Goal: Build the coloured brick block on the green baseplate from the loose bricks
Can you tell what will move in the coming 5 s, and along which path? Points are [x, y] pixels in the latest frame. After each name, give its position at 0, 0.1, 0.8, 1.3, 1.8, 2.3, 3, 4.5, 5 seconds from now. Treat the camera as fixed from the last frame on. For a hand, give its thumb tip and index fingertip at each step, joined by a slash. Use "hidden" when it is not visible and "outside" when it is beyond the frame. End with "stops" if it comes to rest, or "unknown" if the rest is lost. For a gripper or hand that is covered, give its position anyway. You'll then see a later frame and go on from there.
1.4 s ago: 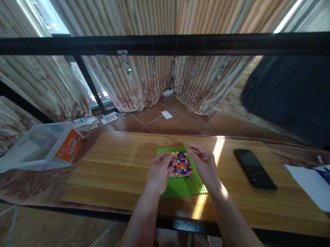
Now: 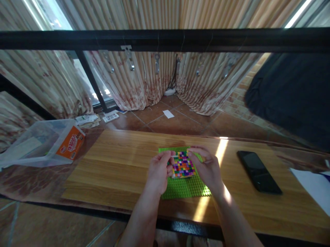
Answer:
handful of small coloured bricks: [169, 163] [166, 163] [166, 163] [166, 163] [162, 162] [165, 162] [159, 162] stops
left hand: [174, 151]/[175, 155] [170, 150]/[172, 154] [170, 151]/[173, 154] [170, 151]/[173, 154] [156, 148]/[163, 146] [156, 146]/[169, 146] [156, 150]/[161, 149] [159, 152]/[162, 152] [155, 148]/[165, 149]
right hand: [190, 153]/[188, 151] [187, 154]/[185, 153] [183, 155]/[183, 154] [183, 154]/[184, 153] [185, 157]/[182, 153] [172, 167]/[165, 160] [188, 155]/[184, 152] [181, 152]/[179, 151] [182, 153]/[179, 152]

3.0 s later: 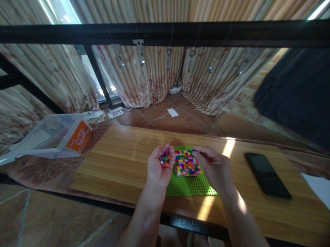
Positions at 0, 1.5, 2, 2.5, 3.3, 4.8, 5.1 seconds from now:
left hand: [162, 147]/[168, 146] [164, 149]/[169, 149] [161, 145]/[171, 146] [163, 144]/[175, 147] [183, 151]/[180, 158] [174, 148]/[174, 153] [175, 148]/[175, 153]
right hand: [194, 154]/[191, 150] [187, 150]/[185, 149] [188, 151]/[185, 150] [176, 160]/[170, 156] [185, 156]/[181, 154] [186, 154]/[185, 152] [186, 154]/[186, 151]

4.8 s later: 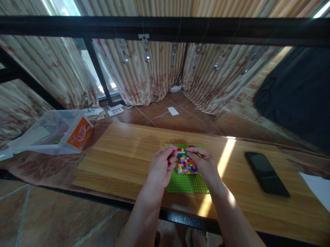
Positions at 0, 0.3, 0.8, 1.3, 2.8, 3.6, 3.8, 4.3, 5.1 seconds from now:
left hand: [177, 145]/[176, 150] [177, 146]/[177, 150] [181, 147]/[178, 152] [186, 150]/[181, 156] [178, 145]/[177, 152] [181, 148]/[181, 153] [184, 150]/[186, 155] [185, 154]/[188, 153] [182, 152]/[185, 151]

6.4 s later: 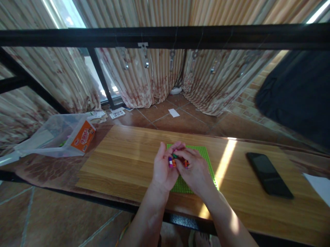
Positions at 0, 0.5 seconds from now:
small green brick: [175, 156] [188, 147]
left hand: [164, 143]/[180, 144] [159, 145]/[170, 144]
right hand: [178, 159]/[172, 155] [190, 150]/[186, 147]

